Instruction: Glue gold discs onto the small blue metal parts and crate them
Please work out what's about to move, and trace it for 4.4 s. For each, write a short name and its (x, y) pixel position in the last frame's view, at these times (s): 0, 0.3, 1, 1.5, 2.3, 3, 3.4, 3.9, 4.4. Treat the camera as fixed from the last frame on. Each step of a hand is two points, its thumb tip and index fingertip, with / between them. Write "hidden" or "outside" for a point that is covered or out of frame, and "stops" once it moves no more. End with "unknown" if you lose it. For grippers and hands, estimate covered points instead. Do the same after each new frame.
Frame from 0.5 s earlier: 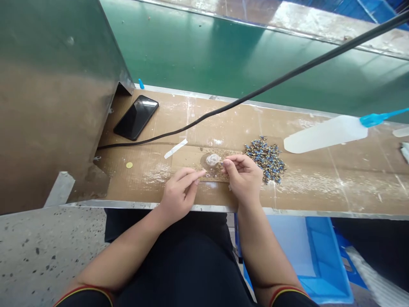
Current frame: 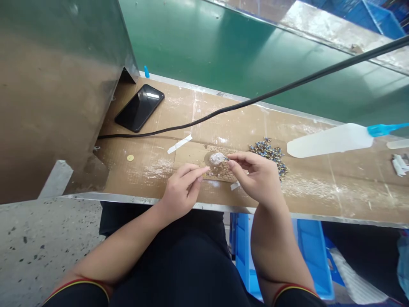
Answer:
small gold disc: (206, 173) (208, 171) hidden hidden (208, 173) (199, 171) (193, 164) (199, 167) (198, 168)
small blue metal part: (226, 159) (227, 158) (223, 159) (223, 160) (224, 160) (224, 160) (199, 171) (207, 171) (207, 171)
left hand: (200, 176)/(211, 169) (199, 177)/(211, 171) (200, 179)/(211, 173) (200, 180)/(212, 174) (200, 179)/(212, 173) (200, 172)/(202, 169) (196, 165)/(194, 163) (198, 168)/(199, 164) (199, 169)/(198, 165)
right hand: (230, 161)/(226, 159) (234, 160)/(228, 161) (231, 160)/(224, 162) (231, 161)/(224, 163) (230, 162)/(224, 163) (231, 166)/(226, 165) (204, 178)/(199, 176) (213, 178)/(210, 175) (211, 179)/(208, 176)

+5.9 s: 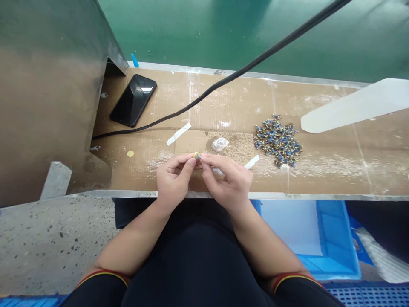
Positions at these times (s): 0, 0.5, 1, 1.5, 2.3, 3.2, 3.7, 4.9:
small gold disc: (196, 155) (196, 156) (194, 155) (196, 156) (201, 163) stops
small blue metal part: (199, 158) (199, 158) (198, 157) (200, 159) (206, 164) (230, 151) (228, 144) (227, 146)
left hand: (197, 158)/(197, 155) (198, 157)/(198, 156) (197, 157)/(198, 156) (197, 160)/(200, 156) (203, 168)/(205, 158) (201, 167)/(204, 158) stops
right hand: (207, 162)/(197, 160) (207, 162)/(199, 161) (205, 163)/(197, 160) (208, 164)/(201, 162) (214, 166)/(207, 166) (239, 155)/(231, 154) (237, 147)/(229, 147) (235, 146)/(227, 148)

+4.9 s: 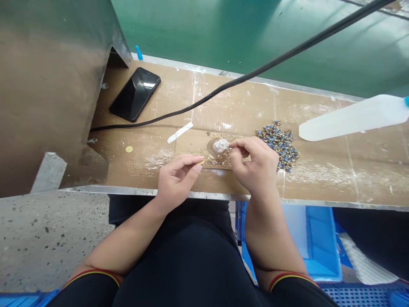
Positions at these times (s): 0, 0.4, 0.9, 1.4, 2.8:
small gold disc: (202, 162) (202, 162) (191, 152) (195, 154) (204, 157)
small blue metal part: (229, 148) (229, 147) (201, 158) (200, 156) (209, 158)
left hand: (201, 166)/(206, 160) (202, 166)/(207, 160) (194, 154)/(191, 152) (199, 157)/(195, 153) (201, 165)/(204, 157)
right hand: (237, 149)/(229, 150) (237, 147)/(229, 149) (209, 166)/(203, 163) (207, 162)/(200, 160) (214, 163)/(209, 162)

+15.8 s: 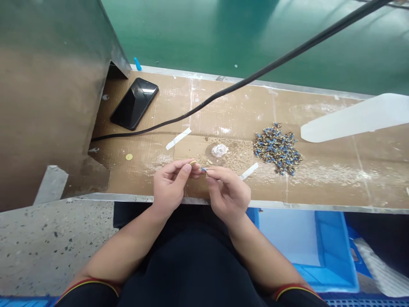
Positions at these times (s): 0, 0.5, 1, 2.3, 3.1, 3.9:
small gold disc: (194, 163) (194, 165) (194, 165) (234, 174) hidden hidden
small blue metal part: (203, 170) (197, 170) (197, 170) (236, 179) hidden hidden
left hand: (192, 165)/(195, 161) (191, 165)/(195, 166) (193, 166)/(196, 167) (208, 181)/(215, 170) (212, 179)/(218, 174) (213, 178)/(216, 178)
right hand: (209, 176)/(204, 176) (203, 176)/(198, 174) (204, 175)/(198, 173) (241, 186)/(241, 182) (266, 204)/(267, 206) (262, 204)/(264, 206)

